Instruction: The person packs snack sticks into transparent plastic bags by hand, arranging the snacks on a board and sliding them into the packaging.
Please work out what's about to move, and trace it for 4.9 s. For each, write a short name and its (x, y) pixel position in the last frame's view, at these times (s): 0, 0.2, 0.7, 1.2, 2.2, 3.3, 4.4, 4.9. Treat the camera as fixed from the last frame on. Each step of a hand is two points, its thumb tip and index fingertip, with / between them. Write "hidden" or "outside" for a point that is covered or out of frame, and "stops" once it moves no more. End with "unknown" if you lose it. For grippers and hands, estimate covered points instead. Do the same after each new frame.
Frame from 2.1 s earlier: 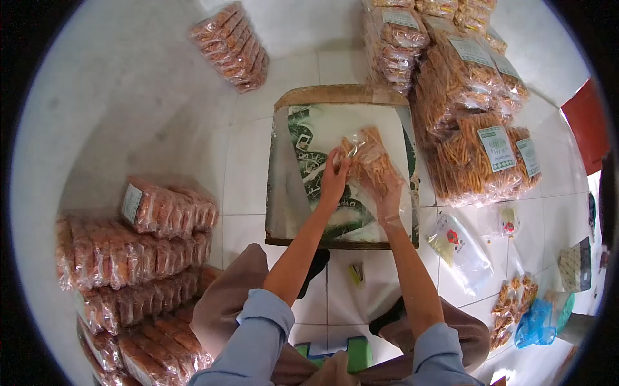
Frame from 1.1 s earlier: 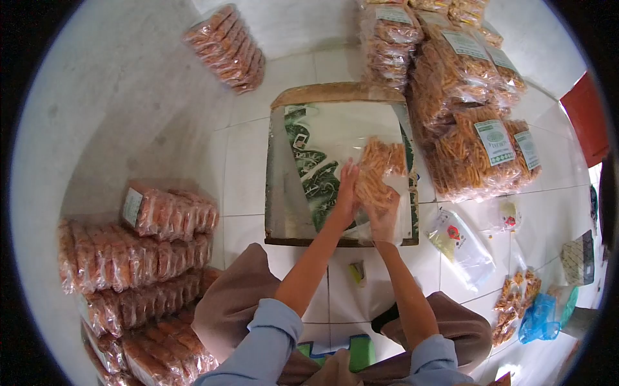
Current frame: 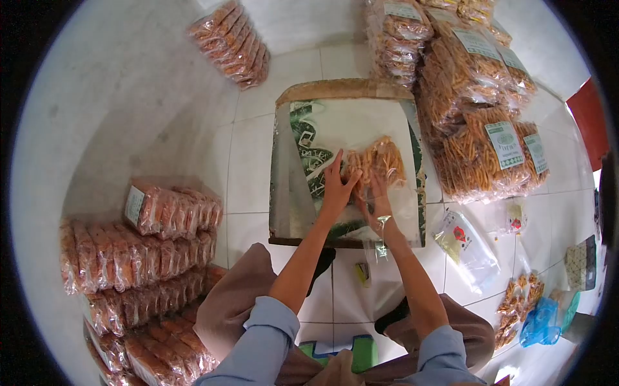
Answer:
left hand: (361, 172)/(340, 151) (363, 180)/(346, 160) (371, 157)/(355, 135) (367, 157)/(354, 136) (362, 161)/(351, 137) (373, 176)/(364, 152) (368, 168)/(346, 147) (383, 179)/(372, 148)
right hand: (364, 198)/(372, 171) (368, 196)/(369, 176) (373, 210)/(373, 192) (384, 192)/(385, 171) (397, 184)/(392, 163) (376, 173)/(381, 165) (377, 196)/(384, 175) (374, 200)/(389, 173)

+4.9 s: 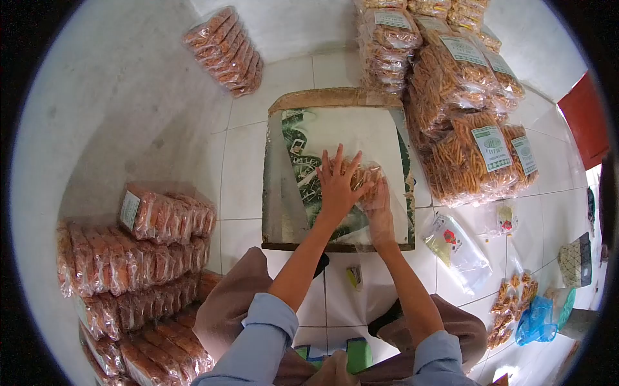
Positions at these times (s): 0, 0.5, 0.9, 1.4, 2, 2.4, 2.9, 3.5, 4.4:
clear plastic bag of snack packets: (360, 183) (359, 177) (357, 172) (357, 167) (352, 163) stops
small packet of snack sticks: hidden hidden hidden hidden hidden hidden (483, 340) (506, 333) (473, 253)
left hand: (372, 185)/(361, 154) (379, 185)/(376, 156) (379, 190)/(379, 160) (373, 188)/(375, 161) (486, 258)/(502, 223) (534, 333)/(541, 328) (483, 334)/(487, 329) (512, 325)/(512, 315) (461, 237)/(457, 215)
right hand: (363, 205)/(377, 179) (375, 185)/(374, 177) (372, 188)/(371, 175) (368, 180)/(362, 169) (475, 283)/(481, 270) (538, 359)/(539, 355) (475, 344)/(485, 344) (510, 339)/(508, 335) (470, 265)/(478, 246)

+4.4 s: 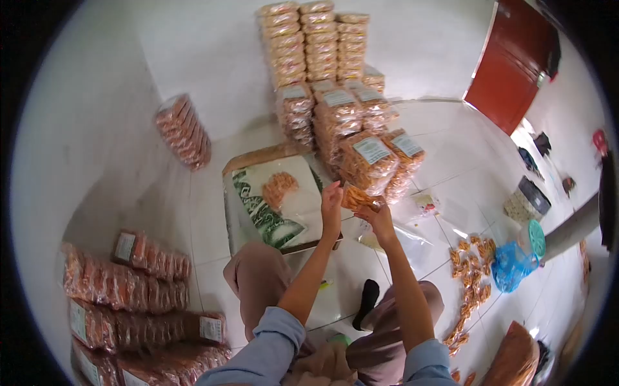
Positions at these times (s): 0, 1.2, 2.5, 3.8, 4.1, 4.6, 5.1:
clear plastic bag of snack packets: (282, 194) (282, 201) (283, 203) (287, 208) (286, 208) (275, 212) (282, 211)
small packet of snack sticks: (360, 200) (333, 236) (302, 238) (281, 221) (278, 219) (265, 215) (266, 214)
left hand: (342, 190)/(337, 182) (290, 234)/(283, 226) (290, 224)/(286, 223) (273, 218)/(266, 212) (273, 222)/(264, 215) (266, 231)/(260, 224) (253, 205)/(253, 203)
right hand: (360, 206)/(365, 198) (333, 239)/(338, 232) (305, 243)/(306, 231) (281, 225)/(281, 216) (277, 224)/(279, 220) (271, 222)/(273, 217) (278, 222)/(273, 215)

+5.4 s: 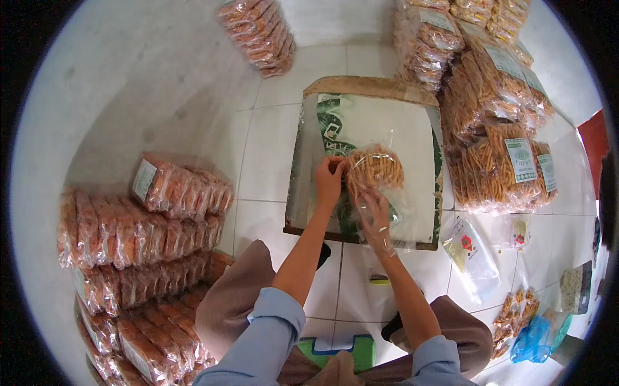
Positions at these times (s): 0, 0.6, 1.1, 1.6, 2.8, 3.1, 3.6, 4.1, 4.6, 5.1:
clear plastic bag of snack packets: (375, 177) (374, 172) (378, 177) (382, 172) (383, 173) (379, 178) (380, 179) (385, 176) stops
left hand: (344, 161)/(343, 160) (358, 167)/(347, 156) (361, 163)/(337, 152) (367, 155)/(356, 141) (411, 189)/(411, 186) (410, 196)/(412, 194) (381, 162)/(382, 145) (388, 170)/(388, 145) (377, 155)/(377, 131) (385, 176)/(381, 150)
right hand: (365, 206)/(363, 191) (358, 192)/(368, 177) (379, 199)/(387, 193) (387, 201)/(393, 190) (394, 194)/(402, 178) (403, 191)/(399, 178) (390, 195)/(400, 185) (397, 197)/(401, 189) (390, 198)/(396, 186) (382, 193)/(386, 187)

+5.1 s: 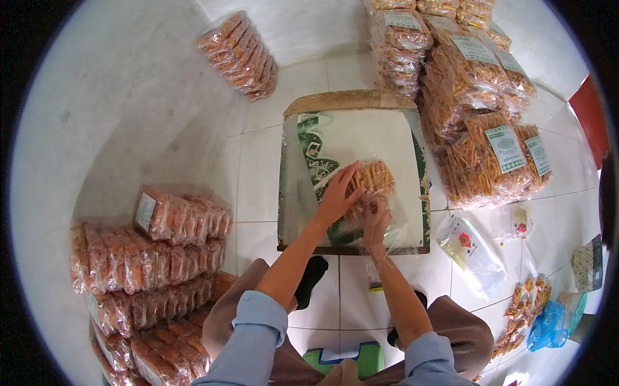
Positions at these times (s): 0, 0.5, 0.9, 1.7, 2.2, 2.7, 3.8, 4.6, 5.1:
clear plastic bag of snack packets: (368, 188) (366, 188) (364, 186) (362, 190) (363, 187) (368, 182) (366, 177) stops
left hand: (364, 188)/(358, 163) (337, 177)/(338, 167) (347, 190)/(335, 174) (338, 211)/(328, 198) (344, 181)/(327, 173) (377, 176)/(376, 154) (385, 184)/(392, 168) (381, 191)/(399, 170) (480, 293)/(499, 258)
right hand: (365, 204)/(369, 198) (356, 219)/(359, 206) (349, 209)/(354, 197) (346, 223)/(344, 210) (353, 205)/(356, 194) (375, 205)/(390, 188) (371, 202)/(384, 182) (380, 245)/(383, 227) (519, 296)/(521, 285)

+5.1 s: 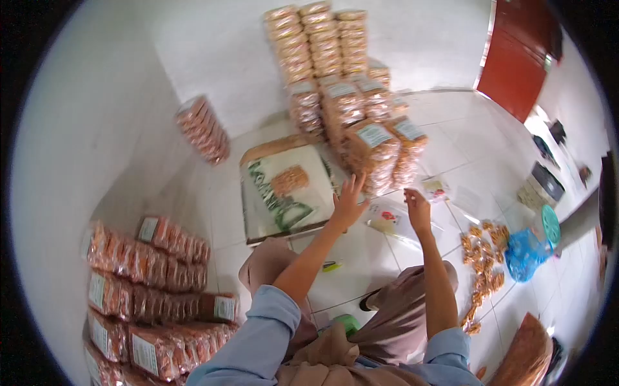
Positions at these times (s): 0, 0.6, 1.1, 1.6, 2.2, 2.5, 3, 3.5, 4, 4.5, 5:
small packet of snack sticks: hidden hidden (481, 294) (478, 282) (458, 272) (459, 271) (458, 274) (455, 275) (461, 272) (458, 269) (470, 251)
small packet of snack sticks: hidden hidden (497, 276) (497, 276) (486, 289) (482, 292) (471, 269) (464, 272) (471, 268) (467, 264) (479, 245)
small packet of snack sticks: hidden hidden hidden (500, 272) (500, 272) (500, 272) (500, 272) (475, 298) (501, 257) (487, 251) (498, 229)
left hand: (370, 201)/(364, 174) (492, 216)/(493, 211) (457, 275)/(458, 276) (474, 267)/(468, 278) (466, 267)/(464, 267) (466, 262)/(465, 265) (469, 273)/(466, 272) (462, 274)/(461, 271) (467, 261)/(466, 266) (465, 269)/(461, 261) (469, 257)/(475, 227)
right hand: (408, 195)/(406, 191) (513, 254)/(512, 248) (476, 301)/(482, 298) (474, 283)/(484, 280) (480, 294)/(487, 296) (475, 295)/(483, 301) (460, 278)/(466, 278) (461, 315)/(471, 316) (482, 278)/(488, 277) (459, 281)/(467, 272) (474, 258)/(473, 243)

